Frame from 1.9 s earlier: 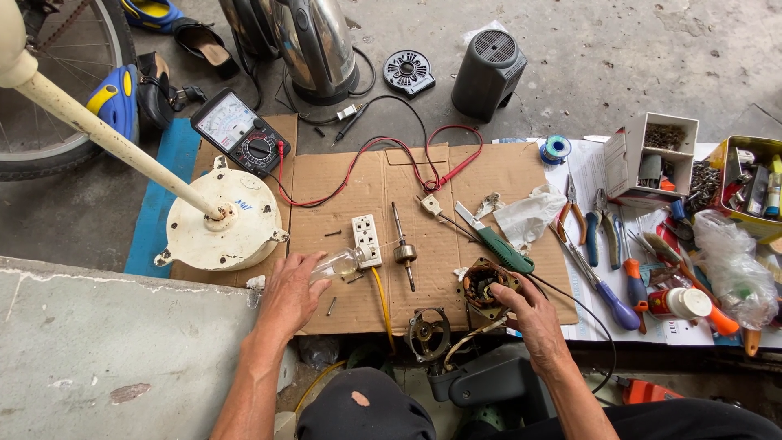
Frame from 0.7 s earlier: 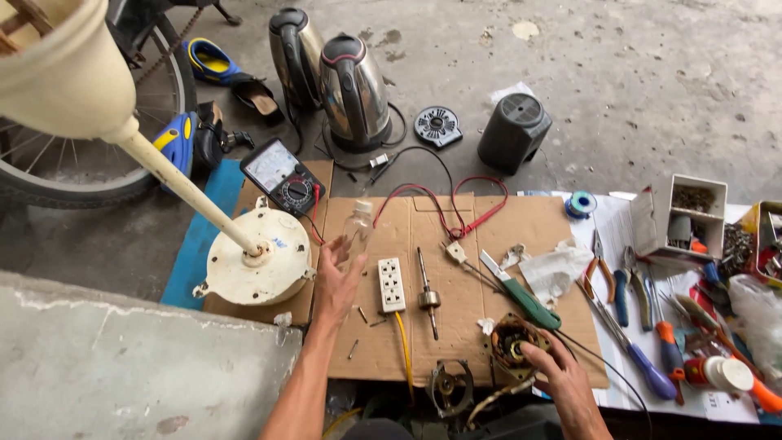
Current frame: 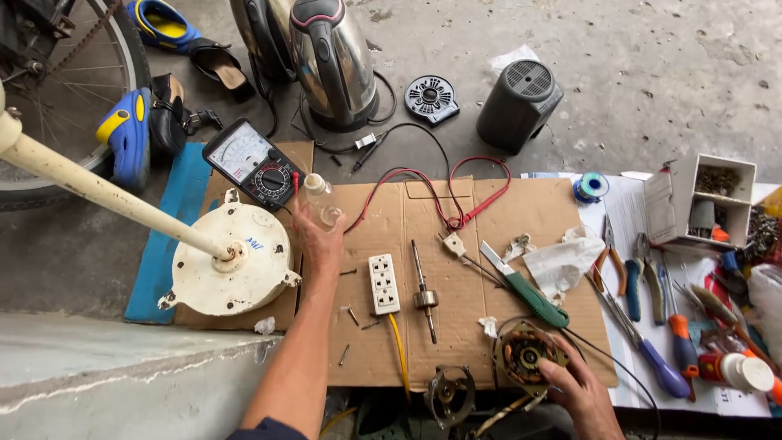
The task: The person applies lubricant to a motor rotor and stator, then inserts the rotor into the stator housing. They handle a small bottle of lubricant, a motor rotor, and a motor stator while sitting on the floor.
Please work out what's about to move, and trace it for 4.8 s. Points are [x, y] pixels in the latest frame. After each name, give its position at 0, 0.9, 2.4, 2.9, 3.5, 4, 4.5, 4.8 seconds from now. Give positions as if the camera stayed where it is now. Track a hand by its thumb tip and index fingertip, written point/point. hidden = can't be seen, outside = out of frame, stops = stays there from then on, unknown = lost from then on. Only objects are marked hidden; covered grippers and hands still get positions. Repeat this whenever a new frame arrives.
motor rotor with steel shaft: [425, 298] [425, 298] outside outside outside outside [522, 426] [523, 423]
motor stator with copper windings: [529, 356] [543, 361] [548, 357] [558, 355] stops
left hand: [344, 216]/[298, 199] [432, 400]/[422, 372] outside outside outside outside [509, 413]/[522, 420] [511, 406]/[522, 419]
right hand: [545, 364]/[541, 342] [567, 368]/[546, 349] [568, 367]/[556, 356] [580, 366]/[569, 360] stops

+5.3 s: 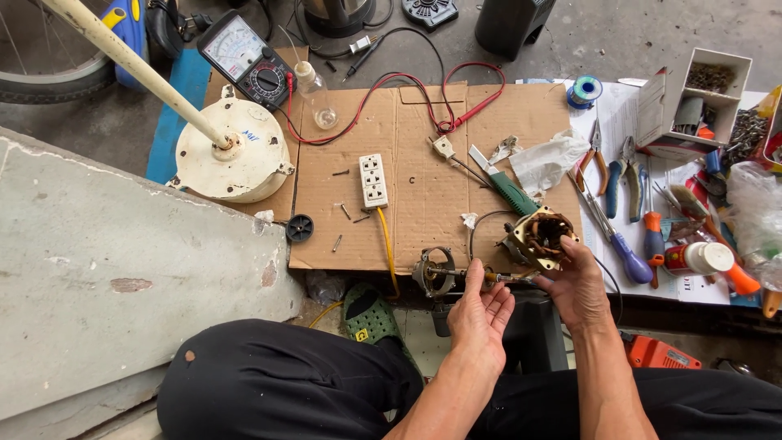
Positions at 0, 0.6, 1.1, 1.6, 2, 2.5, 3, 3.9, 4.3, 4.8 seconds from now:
motor rotor with steel shaft: [481, 275] [495, 270] [497, 264] [495, 260] [496, 258] [489, 255] [487, 256] stops
motor stator with copper windings: [542, 237] [563, 243] [588, 274] [592, 285] [594, 282] [586, 281] [573, 275] [572, 282] stops
left hand: [477, 260]/[487, 279] [492, 257]/[496, 276] [496, 253]/[502, 268] [493, 262]/[495, 266] [514, 268]/[499, 248] [493, 275]/[487, 244] [491, 274]/[488, 249] [491, 278]/[487, 250] [495, 275]/[495, 252] [496, 276]/[493, 254]
right hand: [564, 240]/[550, 235] [592, 245]/[575, 243] [607, 288]/[600, 280] [609, 300]/[605, 292] [607, 299]/[604, 291] [597, 294]/[608, 282] [582, 286]/[602, 276] [580, 296]/[598, 281] stops

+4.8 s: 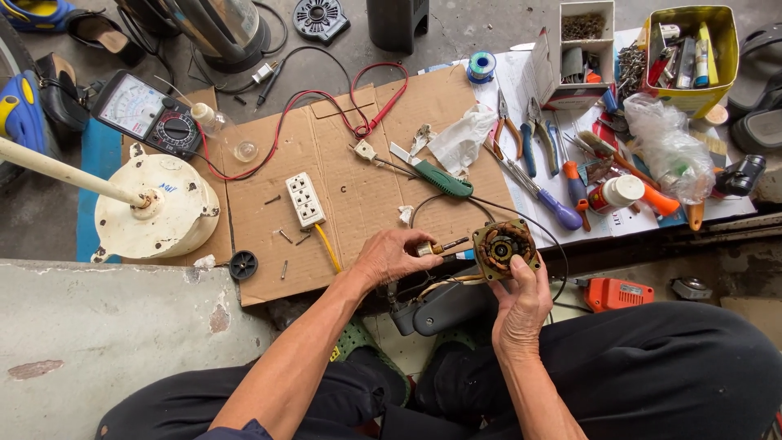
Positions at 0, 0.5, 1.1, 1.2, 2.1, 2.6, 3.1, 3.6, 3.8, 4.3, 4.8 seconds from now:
motor rotor with steel shaft: [426, 251] [421, 253] [421, 253] [421, 254] [421, 256] [414, 258] [414, 258] [411, 261] stops
left hand: [439, 262]/[434, 242] [439, 266]/[431, 247] [435, 267]/[428, 245] [436, 271]/[427, 241] [433, 274]/[422, 247] [427, 272]/[416, 254] [426, 271]/[416, 257] [428, 272]/[416, 250] [426, 274]/[416, 251] [427, 280]/[415, 250] [418, 273]/[411, 250]
right hand: [513, 263]/[527, 245] [514, 262]/[527, 243] [512, 261]/[527, 241] [513, 262]/[527, 242] [512, 262]/[525, 243] [512, 261]/[524, 242] [507, 259]/[522, 240] [503, 257]/[520, 239] stops

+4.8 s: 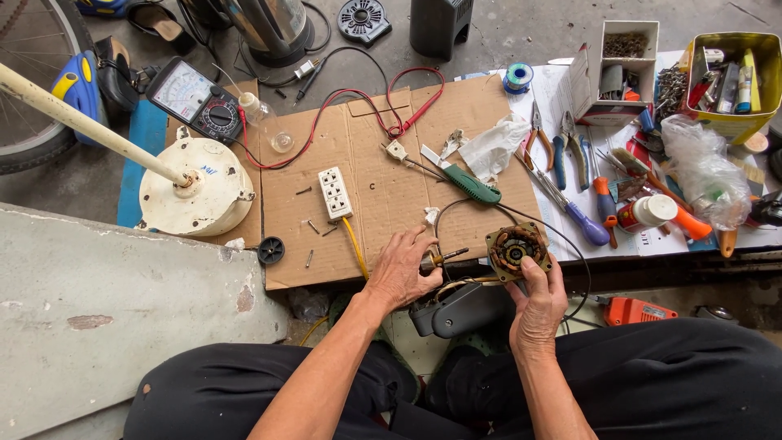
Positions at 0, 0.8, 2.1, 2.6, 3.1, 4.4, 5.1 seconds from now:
motor rotor with steel shaft: [429, 262] [423, 262] [420, 279] [423, 273] [425, 271] [431, 266] [430, 264]
motor stator with copper windings: [518, 251] [506, 237] [498, 244] [487, 238] [472, 251] stops
metal motor end cover: hidden hidden [406, 285] [411, 278] [416, 275] [425, 270] [425, 268]
left hand: [438, 272]/[433, 249] [418, 265]/[424, 248] [380, 278]/[424, 281] [380, 276]/[405, 264] [391, 274]/[411, 271] [422, 266]/[409, 265] [422, 263]/[409, 263]
right hand: [521, 259]/[543, 245] [502, 240]/[534, 228] [482, 255]/[530, 229] [467, 251]/[517, 208] [458, 256]/[494, 222] [455, 256]/[476, 227] [461, 249]/[477, 222]

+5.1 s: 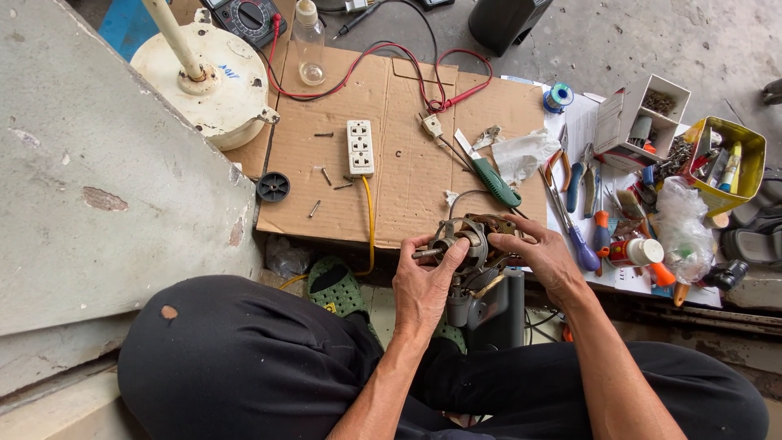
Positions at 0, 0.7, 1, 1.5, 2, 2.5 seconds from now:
motor rotor with steel shaft: [466, 244] [466, 244] [466, 243] [464, 241] [443, 244] [440, 242]
motor stator with copper windings: [495, 240] [496, 239] [494, 238] [488, 239] [474, 240] [470, 241]
metal motor end cover: [458, 247] [459, 246] [459, 245] [457, 244] [438, 245] [435, 241]
left hand: [466, 241]/[435, 239] [468, 242]/[437, 238] [468, 241]/[436, 238] [472, 239]/[434, 237] [450, 235]/[425, 225] [441, 233]/[407, 242]
right hand: [493, 238]/[504, 217] [489, 236]/[501, 215] [485, 238]/[498, 216] [482, 237]/[496, 217] [467, 237]/[482, 215] [471, 217]/[474, 220]

